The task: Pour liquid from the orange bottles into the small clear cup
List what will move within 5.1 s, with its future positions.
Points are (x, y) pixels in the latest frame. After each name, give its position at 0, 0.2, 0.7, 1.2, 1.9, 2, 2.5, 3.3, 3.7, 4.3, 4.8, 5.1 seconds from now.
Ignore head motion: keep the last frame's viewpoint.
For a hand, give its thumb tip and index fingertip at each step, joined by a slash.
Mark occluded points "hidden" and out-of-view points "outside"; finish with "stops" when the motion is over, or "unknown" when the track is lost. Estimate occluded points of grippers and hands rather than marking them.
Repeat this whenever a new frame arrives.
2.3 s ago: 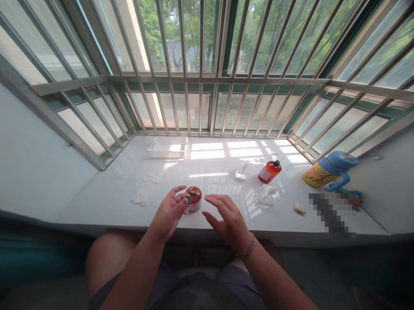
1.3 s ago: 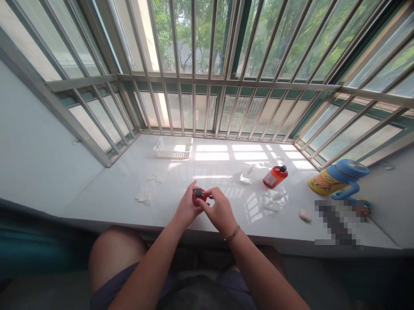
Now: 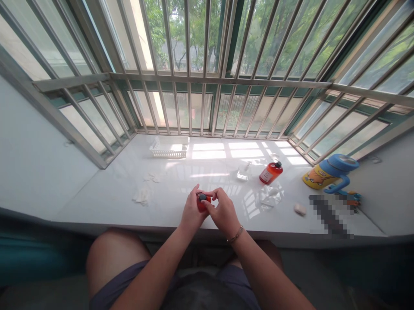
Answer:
orange bottle with white label: (203, 203) (212, 203) (248, 198) (256, 188) (256, 188) (256, 188) (256, 188) (256, 188) (247, 182) (242, 166) stops
black bottle cap: (202, 197) (210, 199) (250, 186) (248, 173) (246, 158) stops
small clear square container: (242, 174) (242, 174) (242, 174) (242, 174) (204, 180) (198, 183) (193, 188) stops
clear pump bottle: (268, 200) (268, 200) (268, 200) (268, 200) (268, 200) (268, 200) (268, 200) (268, 200) (268, 200) (267, 198) (267, 180) (267, 164)
left hand: (211, 207)/(199, 186) (215, 205)/(204, 188) (225, 218)/(220, 200) (184, 208)/(179, 203) (182, 207)/(180, 205) stops
right hand: (206, 201)/(213, 200) (209, 201)/(220, 203) (250, 188)/(253, 191) (242, 163)/(252, 158) (207, 173)/(204, 172) (203, 176)/(200, 175) (225, 161)/(228, 154) (232, 177)/(232, 160) (252, 189)/(242, 172) (267, 198)/(267, 187) (261, 173)/(265, 162) (233, 160)/(234, 154)

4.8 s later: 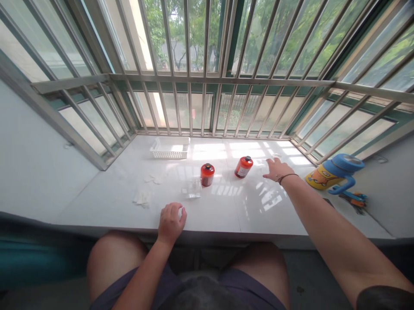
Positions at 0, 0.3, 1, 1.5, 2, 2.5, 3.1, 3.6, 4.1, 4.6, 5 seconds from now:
orange bottle with white label: (207, 175) (207, 175) (229, 185) (259, 203) (226, 194) (225, 193) (224, 193) (226, 193) (227, 192) (225, 193) (223, 193)
black bottle cap: (208, 166) (208, 166) (236, 177) (264, 198) (227, 188) stops
small clear square container: (194, 189) (194, 189) (194, 189) (196, 188) (196, 196) stops
clear pump bottle: (270, 180) (270, 166) stops
white pump dispenser head: (193, 181) (193, 181) (193, 181) (195, 186) (196, 191) (195, 192) (194, 192) (195, 192) (194, 185) (172, 182) (159, 180)
left hand: (181, 210)/(182, 209) (182, 210)/(182, 209) (181, 211)/(182, 209) (195, 186)/(192, 177) (200, 196)/(197, 188) (203, 204)/(192, 191) (203, 204)/(191, 194) (198, 197)/(197, 191) (198, 193)/(194, 188) (165, 176)/(166, 172) (163, 179)/(164, 174)
right hand: (263, 173)/(266, 162) (235, 161)/(236, 155) (228, 181)/(231, 176) (254, 196)/(260, 192) (219, 191)/(224, 185) stops

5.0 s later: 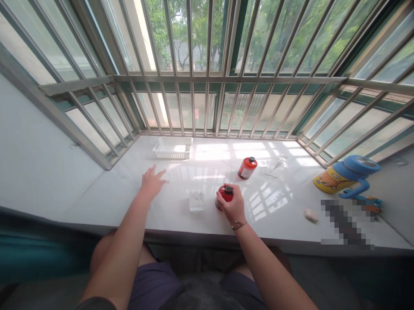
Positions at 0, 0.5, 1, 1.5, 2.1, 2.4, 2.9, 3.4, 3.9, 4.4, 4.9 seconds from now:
orange bottle with white label: (224, 196) (225, 201) (225, 200) (225, 199) (225, 200) (225, 199) (226, 199) (226, 199) (225, 200) (225, 201) (225, 205)
black bottle cap: (228, 189) (227, 196) (228, 196) (228, 196) (228, 196) (229, 195) (229, 194) (217, 191) (173, 201) (172, 205) (172, 205)
small clear square container: (197, 201) (197, 201) (197, 201) (197, 201) (197, 201) (197, 201) (197, 201) (197, 201) (197, 201) (198, 202) (203, 217)
left hand: (166, 179)/(167, 174) (222, 202)/(224, 190) (223, 200)/(229, 192) (228, 203)/(226, 191) (228, 204)/(224, 190) (226, 201)/(229, 193) (226, 200)/(227, 189) (219, 196)/(217, 189) (178, 204)/(175, 199) (202, 208)/(197, 191) (207, 227)/(200, 195)
right hand: (219, 193)/(225, 186) (217, 200)/(229, 189) (217, 200)/(230, 188) (217, 200)/(231, 187) (216, 201)/(230, 189) (216, 201)/(229, 189) (216, 200)/(228, 191) (218, 201)/(228, 191) (217, 200)/(228, 191) (216, 202)/(227, 191) (221, 235)/(229, 213)

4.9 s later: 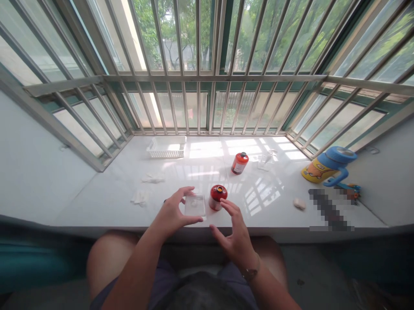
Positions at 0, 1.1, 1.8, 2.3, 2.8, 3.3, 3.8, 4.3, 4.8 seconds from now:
orange bottle with white label: (217, 197) (215, 197) (201, 211) (207, 212) (206, 210) stops
small clear square container: (195, 207) (247, 212) (230, 215) (229, 212) (227, 210) (228, 209) (225, 207) stops
left hand: (202, 220)/(194, 190) (225, 209)/(216, 189) (208, 223)/(205, 200) (215, 228)/(212, 201) (214, 224)/(212, 200) (214, 224)/(212, 200) stops
right hand: (215, 226)/(222, 204) (240, 218)/(248, 203) (223, 227)/(232, 205) (222, 223)/(229, 202) (223, 221)/(227, 199) (223, 219)/(225, 197) (223, 217)/(223, 194) stops

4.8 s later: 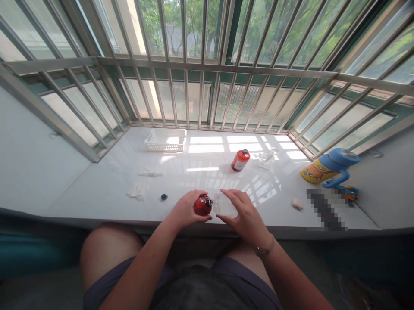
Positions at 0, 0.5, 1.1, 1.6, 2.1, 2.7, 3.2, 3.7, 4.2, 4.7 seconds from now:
right hand: (221, 213)/(221, 190) (222, 213)/(221, 191) (225, 211)/(221, 191) (227, 210)/(220, 191) (227, 208)/(219, 190) (229, 208)/(218, 190) (230, 208)/(218, 191) (231, 207)/(218, 190) (229, 205)/(217, 192) (228, 203)/(217, 193)

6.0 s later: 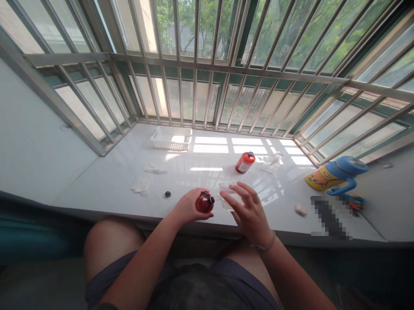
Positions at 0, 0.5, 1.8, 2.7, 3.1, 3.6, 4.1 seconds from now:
small clear square container: (228, 195) (227, 194) (224, 191) (222, 189) stops
right hand: (236, 202)/(221, 194) (233, 200)/(218, 195) (230, 199)/(215, 196) (226, 199)/(212, 197) stops

